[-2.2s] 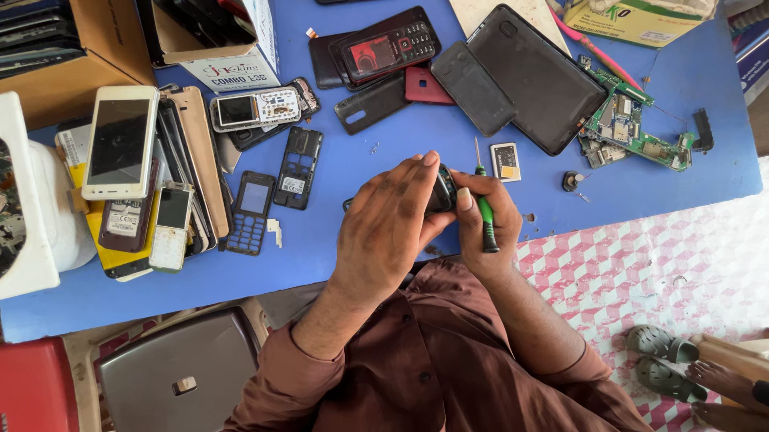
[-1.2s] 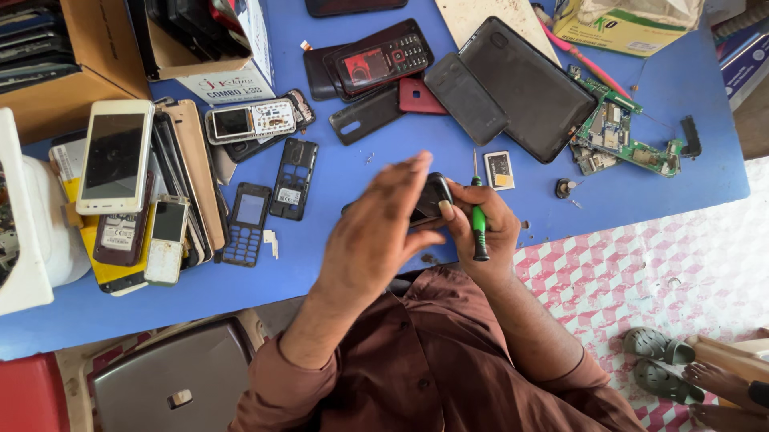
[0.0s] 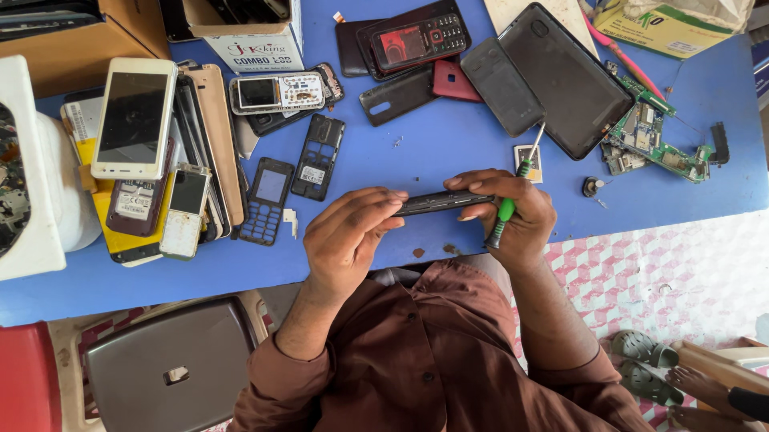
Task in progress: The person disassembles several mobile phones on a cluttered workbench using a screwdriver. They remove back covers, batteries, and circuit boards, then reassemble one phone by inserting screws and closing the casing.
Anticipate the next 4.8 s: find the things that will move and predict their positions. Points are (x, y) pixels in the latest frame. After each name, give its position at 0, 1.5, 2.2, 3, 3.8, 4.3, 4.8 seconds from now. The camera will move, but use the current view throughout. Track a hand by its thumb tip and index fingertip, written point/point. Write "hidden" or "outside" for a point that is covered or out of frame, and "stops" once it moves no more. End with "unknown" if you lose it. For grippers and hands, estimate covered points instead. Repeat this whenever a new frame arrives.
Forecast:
black keypad phone: (433, 203) (428, 208) (423, 210) (419, 210) (419, 209) stops
green screwdriver: (509, 202) (504, 206) (499, 207) (488, 211) (488, 213) (492, 217) (497, 217)
left hand: (397, 208)/(396, 196) (398, 218)/(397, 207) (401, 218)/(393, 202) (405, 222)/(399, 209) (411, 230)/(405, 219) (410, 229)/(408, 222) (418, 240)/(396, 215)
right hand: (463, 207)/(479, 186) (445, 232)/(461, 204) (440, 221)/(459, 201) (425, 225)/(442, 206) (426, 234)/(446, 205) (428, 229)/(449, 210) (438, 216)/(454, 212)

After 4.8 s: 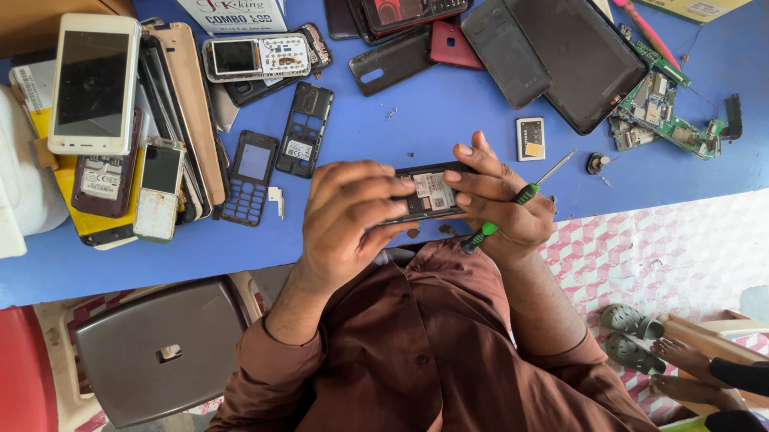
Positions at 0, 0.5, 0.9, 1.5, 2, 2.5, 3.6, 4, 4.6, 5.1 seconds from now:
black keypad phone: (430, 192) (435, 192) (431, 190) (432, 194) (431, 193) (473, 202) (438, 211) (437, 206) (441, 203) (428, 195)
green screwdriver: (512, 209) (521, 206) (522, 207) (519, 195) (527, 204) (555, 214) (521, 216) (503, 216) (524, 200) (522, 203)
left hand: (423, 231)/(401, 205) (421, 234)/(385, 185) (419, 228)/(381, 176) (399, 199)/(383, 179) (391, 189)/(386, 171) (429, 207)/(427, 164) (407, 209)/(408, 194) (431, 226)/(436, 206) (406, 209)/(407, 195) (387, 197)/(387, 177)
right hand: (447, 206)/(464, 201) (456, 203)/(476, 195) (456, 201)/(473, 203) (469, 219)/(479, 187) (463, 225)/(478, 189) (498, 229)/(507, 194) (446, 229)/(470, 198) (434, 220)/(455, 205) (464, 216)/(481, 193) (473, 218)/(483, 186)

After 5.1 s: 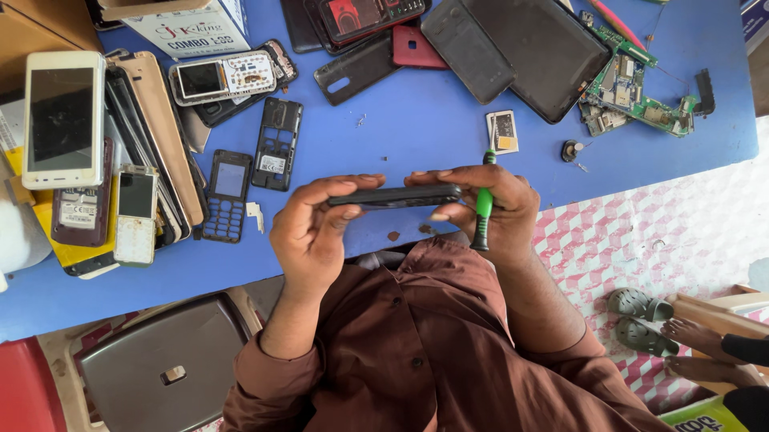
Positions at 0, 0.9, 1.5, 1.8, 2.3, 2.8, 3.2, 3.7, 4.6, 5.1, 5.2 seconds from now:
black keypad phone: (394, 197) (397, 206) (375, 181) (356, 153) (322, 157) (313, 170) (314, 181) (335, 193) (340, 187) (295, 212) (248, 235)
green screwdriver: (485, 196) (473, 189) (457, 192) (464, 186) (466, 183) (466, 178) (465, 181) (472, 185) (473, 182) (471, 177) (470, 172)
left hand: (354, 203)/(352, 183) (359, 192)/(357, 181) (357, 194)/(332, 130) (319, 141)/(347, 106) (226, 123)/(345, 86) (214, 131)/(337, 73) (232, 148)/(329, 90) (269, 186)/(354, 104) (339, 168)/(345, 127) (268, 201)/(283, 122) (234, 241)/(232, 143)
right hand: (440, 216)/(447, 183) (427, 180)/(432, 179) (438, 172)/(434, 189) (434, 166)/(428, 163) (431, 166)/(431, 171) (438, 162)/(438, 165) (436, 165)/(436, 168) (438, 166)/(435, 167) (441, 167)/(438, 170) (437, 153)/(438, 163) (437, 150)/(437, 161)

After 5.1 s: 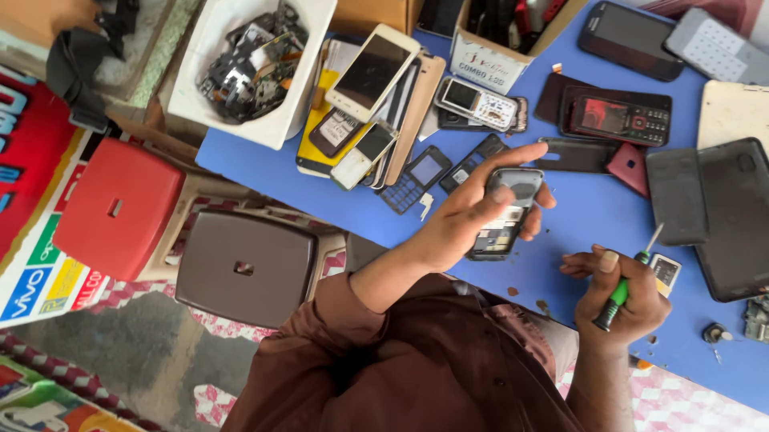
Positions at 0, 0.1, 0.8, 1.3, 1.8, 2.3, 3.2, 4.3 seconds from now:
black keypad phone: (503, 214) (473, 206) (372, 177) (536, 230) (595, 237) (586, 233) (578, 241) (586, 233)
green screwdriver: (625, 284) (627, 280) (615, 275) (543, 283) (599, 279) (593, 274) (589, 281) (594, 278)
white and green phone circuit board with screen: (364, 155) (364, 155) (364, 155) (364, 155) (364, 155) (372, 147) (364, 134) (451, 153)
maroon phone housing with label: (336, 130) (336, 130) (336, 130) (336, 130) (336, 130) (355, 126) (377, 120) (466, 141)
left hand: (504, 195)/(540, 154) (476, 202)/(503, 146) (389, 190)/(354, 130) (521, 246)/(509, 185) (383, 143)/(317, 84) (392, 152)/(336, 100) (361, 149)/(335, 84) (456, 179)/(447, 118)
right hand: (612, 249)/(598, 257) (613, 247)/(598, 255) (600, 241)/(592, 249) (504, 264)/(525, 252) (566, 248)/(588, 250) (557, 244)/(583, 242) (556, 251)/(584, 251) (561, 245)/(588, 248)

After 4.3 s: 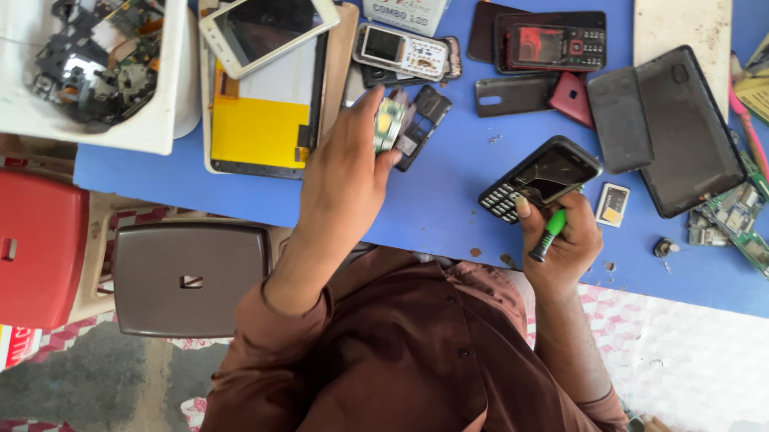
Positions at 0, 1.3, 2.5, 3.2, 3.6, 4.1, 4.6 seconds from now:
black keypad phone: (540, 180) (310, 141) (292, 120) (292, 120) (292, 120) (292, 120) hidden
green screwdriver: (555, 224) (432, 209) (643, 279) (643, 275) (636, 273) (637, 259) (595, 263)
red and black keypad phone: (556, 47) (556, 47) (556, 47) (566, 51) (524, 102) (225, 135) (286, 120)
white and green phone circuit board with screen: (388, 125) (403, 111) stops
maroon phone housing with label: (402, 110) (429, 81) stops
left hand: (400, 155)/(376, 88) (312, 188)/(267, 128) (558, 138)/(588, 76) (564, 48)/outside (521, 126)/(564, 44) (171, 120)/(104, 75) (285, 86)/(269, 47)
right hand: (519, 199)/(544, 196) (396, 217)/(391, 183) (625, 249)/(626, 248) (627, 246)/(623, 244) (620, 243)/(613, 243) (625, 230)/(607, 228) (580, 231)/(572, 227)

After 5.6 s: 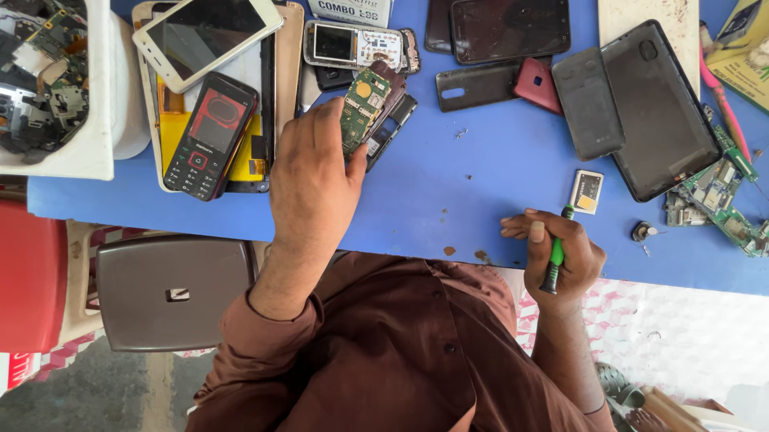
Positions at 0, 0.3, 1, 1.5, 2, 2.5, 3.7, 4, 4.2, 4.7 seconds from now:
green screwdriver: (559, 245) (559, 244) (547, 219) (540, 220) (543, 220) (575, 222) (573, 224) (579, 230) (576, 224) (555, 196)
white and green phone circuit board with screen: (362, 110) (373, 131) (465, 217) (456, 215) (453, 208) (443, 186) (419, 159) (420, 159) (416, 165) (414, 166)
maroon phone housing with label: (388, 89) (410, 109) (516, 217) (496, 221) (478, 225) (489, 216) (469, 218) stops
left hand: (363, 150)/(334, 98) (371, 165)/(336, 106) (453, 241)/(456, 193) (454, 233)/(465, 193) (446, 217)/(453, 202) (437, 195)/(433, 183) (413, 185)/(408, 160) (413, 187)/(409, 161) (408, 188)/(405, 162) (407, 188)/(395, 154)
right hand: (538, 217)/(532, 212) (538, 217)/(532, 212) (490, 236)/(518, 188) (495, 240)/(514, 203) (499, 238)/(518, 201) (522, 214)/(546, 193) (531, 208)/(546, 197) (538, 211)/(548, 201) (535, 208)/(546, 195) (525, 169)/(528, 166)

